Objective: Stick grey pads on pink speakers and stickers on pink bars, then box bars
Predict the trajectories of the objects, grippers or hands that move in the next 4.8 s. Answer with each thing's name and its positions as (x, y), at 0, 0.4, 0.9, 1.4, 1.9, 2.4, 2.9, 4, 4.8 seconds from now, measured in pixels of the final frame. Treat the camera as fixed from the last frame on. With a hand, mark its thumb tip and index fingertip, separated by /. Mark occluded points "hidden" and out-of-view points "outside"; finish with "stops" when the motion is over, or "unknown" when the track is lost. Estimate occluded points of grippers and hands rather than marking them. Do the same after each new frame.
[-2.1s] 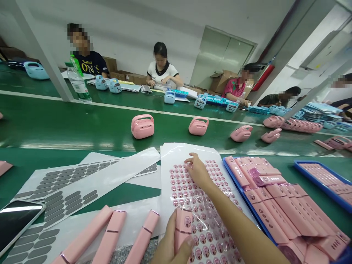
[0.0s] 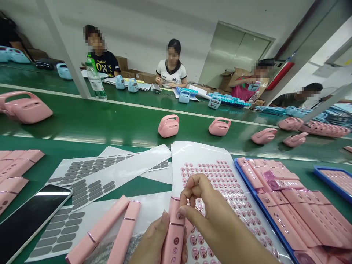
pink bar with buttons: (175, 233) (175, 234) (170, 231) (165, 218) (161, 229) stops
pink bar with buttons: (125, 232) (125, 232) (125, 232) (125, 232) (130, 224) (149, 228) hidden (165, 233) (166, 234)
round pink sticker: (180, 214) (180, 213) (175, 210) (171, 207) hidden hidden hidden hidden hidden
round pink sticker: hidden hidden hidden hidden hidden (189, 162) (171, 210) stops
left hand: (170, 203)/(190, 231) (169, 203)/(187, 226) (167, 201)/(183, 221) (164, 213)/(162, 196) (126, 223)/(128, 204) (150, 221)/(151, 205) unknown
right hand: (190, 208)/(186, 194) (190, 207)/(184, 193) (193, 172)/(193, 169) (190, 167)/(189, 154) (186, 162)/(185, 157) (187, 160)/(193, 155) (178, 204)/(176, 191) (175, 202)/(180, 195) (177, 203)/(178, 197)

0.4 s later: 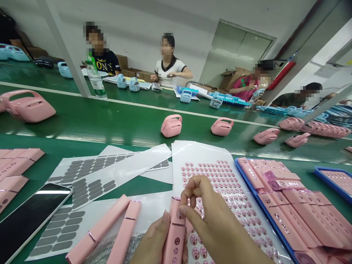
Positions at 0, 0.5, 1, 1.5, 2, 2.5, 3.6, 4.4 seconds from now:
pink bar with buttons: (176, 234) (171, 231) (166, 218) (161, 228) stops
pink bar with buttons: (125, 232) (125, 232) (125, 232) (130, 224) (150, 228) hidden (166, 233) (166, 234)
round pink sticker: (180, 213) (176, 210) (172, 207) hidden hidden hidden hidden hidden
round pink sticker: hidden hidden hidden hidden (189, 161) (171, 209) stops
left hand: (170, 203)/(188, 226) (168, 201)/(183, 221) (164, 213)/(162, 195) (127, 223)/(128, 204) (150, 221)/(152, 204) unknown
right hand: (191, 207)/(185, 193) (193, 172)/(194, 169) (191, 167)/(190, 153) (186, 162)/(186, 157) (188, 159)/(194, 155) (179, 204)/(177, 191) (175, 201)/(181, 195) (178, 203)/(179, 197)

